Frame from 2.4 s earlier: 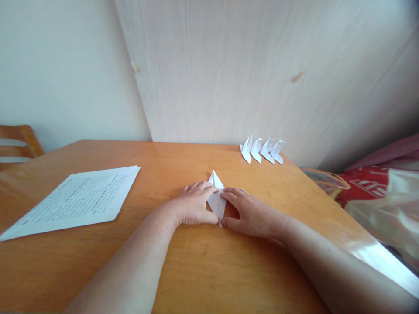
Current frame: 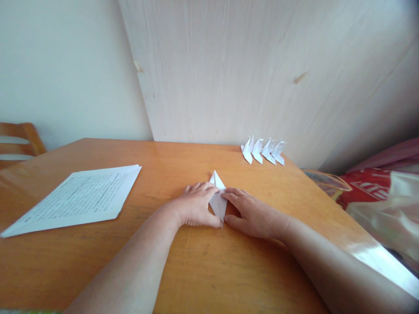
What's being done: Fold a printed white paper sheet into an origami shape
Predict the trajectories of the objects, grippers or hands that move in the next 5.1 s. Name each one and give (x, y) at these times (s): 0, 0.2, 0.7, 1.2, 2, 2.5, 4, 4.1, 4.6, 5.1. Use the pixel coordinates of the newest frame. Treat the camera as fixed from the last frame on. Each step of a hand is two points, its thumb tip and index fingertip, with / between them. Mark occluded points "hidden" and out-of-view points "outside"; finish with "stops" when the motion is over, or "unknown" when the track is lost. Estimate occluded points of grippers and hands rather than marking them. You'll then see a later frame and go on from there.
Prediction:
left hand: (221, 226)/(222, 193) (222, 220)/(222, 192) (226, 225)/(222, 192) (226, 227)/(222, 191) (225, 227)/(223, 192) (226, 226)/(224, 192) (223, 231)/(223, 190) (220, 227)/(220, 187) (203, 190)/(210, 190) (207, 191)/(210, 191)
right hand: (228, 217)/(217, 200) (227, 216)/(217, 200) (228, 214)/(218, 201) (239, 197)/(229, 199) (231, 210)/(230, 215) (229, 219)/(232, 227) (223, 201)/(220, 201) (222, 203)/(219, 202) (222, 205)/(211, 201) (220, 206)/(210, 201)

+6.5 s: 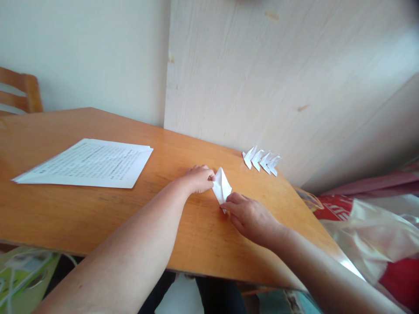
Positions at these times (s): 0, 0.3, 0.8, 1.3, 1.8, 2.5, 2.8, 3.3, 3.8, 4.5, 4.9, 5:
left hand: (211, 183)/(214, 183) (212, 184)/(214, 183) (211, 183)/(213, 182) (210, 182)/(212, 183) (224, 194)/(220, 192) (222, 195)/(221, 189) (222, 195)/(226, 190) (219, 193)/(230, 196) (224, 198)/(230, 198) (222, 198)/(230, 201) (223, 199)/(230, 199) (221, 199)/(228, 195)
right hand: (231, 214)/(223, 214) (233, 218)/(224, 217) (235, 223)/(228, 222) (233, 196)/(225, 191) (234, 205)/(226, 204) (241, 193)/(232, 187) (244, 193)/(236, 193) (250, 189)/(241, 188) (250, 191)/(245, 194) (247, 193)/(249, 195) (244, 194)/(235, 185) (236, 201)/(229, 188)

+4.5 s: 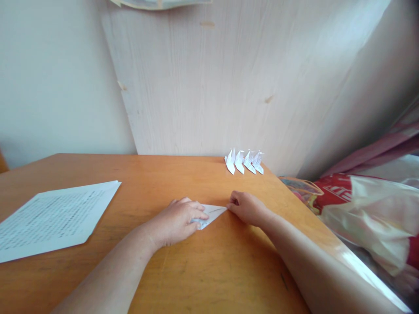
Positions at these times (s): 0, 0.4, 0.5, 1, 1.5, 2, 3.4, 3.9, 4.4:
left hand: (198, 223)/(210, 222) (199, 225)/(209, 220) (198, 224)/(206, 216) (198, 223)/(200, 220) (192, 220)/(195, 218) (193, 220)/(195, 219) (228, 236)/(210, 206) (220, 225)/(209, 204) (196, 215)/(190, 207)
right hand: (231, 206)/(234, 207) (222, 212)/(213, 202) (213, 224)/(206, 207) (200, 245)/(205, 211) (205, 245)/(211, 211) (214, 245)/(220, 213) (214, 232)/(210, 208) (213, 232)/(212, 208) (217, 211)/(215, 203)

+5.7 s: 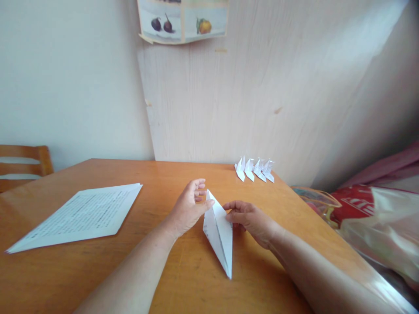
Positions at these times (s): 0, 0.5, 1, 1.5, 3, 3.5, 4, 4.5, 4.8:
partly folded white origami paper: (218, 229) (219, 219) (225, 232) (227, 229) (228, 229) (228, 231) (217, 209) (214, 203) (212, 199)
left hand: (213, 200)/(204, 183) (221, 200)/(222, 203) (233, 214)/(230, 220) (239, 225)/(239, 225) (238, 225)/(239, 231) (239, 231)/(238, 237) (223, 201)/(225, 200) (216, 194)/(216, 192) (211, 191)/(212, 188)
right hand: (227, 218)/(224, 211) (230, 206)/(228, 202) (233, 200)/(234, 206) (237, 196)/(241, 207) (243, 191)/(240, 204) (243, 192)/(243, 201) (239, 191)/(231, 206) (219, 219)/(223, 226) (227, 207)/(228, 219)

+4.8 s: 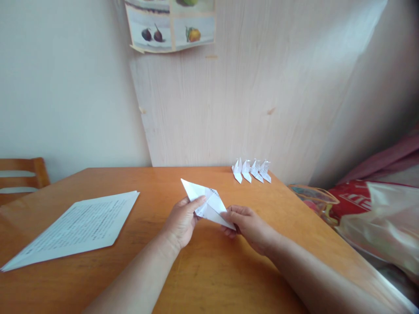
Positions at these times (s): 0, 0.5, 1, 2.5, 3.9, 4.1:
partly folded white origami paper: (208, 204) (205, 202) (208, 203) (217, 224) (219, 232) (220, 259)
left hand: (207, 196)/(207, 193) (205, 195)/(204, 192) (191, 192)/(191, 191) (220, 232)/(217, 213) (229, 245)/(219, 220) (232, 286)/(220, 244)
right hand: (223, 211)/(225, 223) (219, 215)/(225, 226) (225, 215)/(233, 224) (221, 234)/(215, 215) (216, 282)/(218, 222) outside/(219, 247)

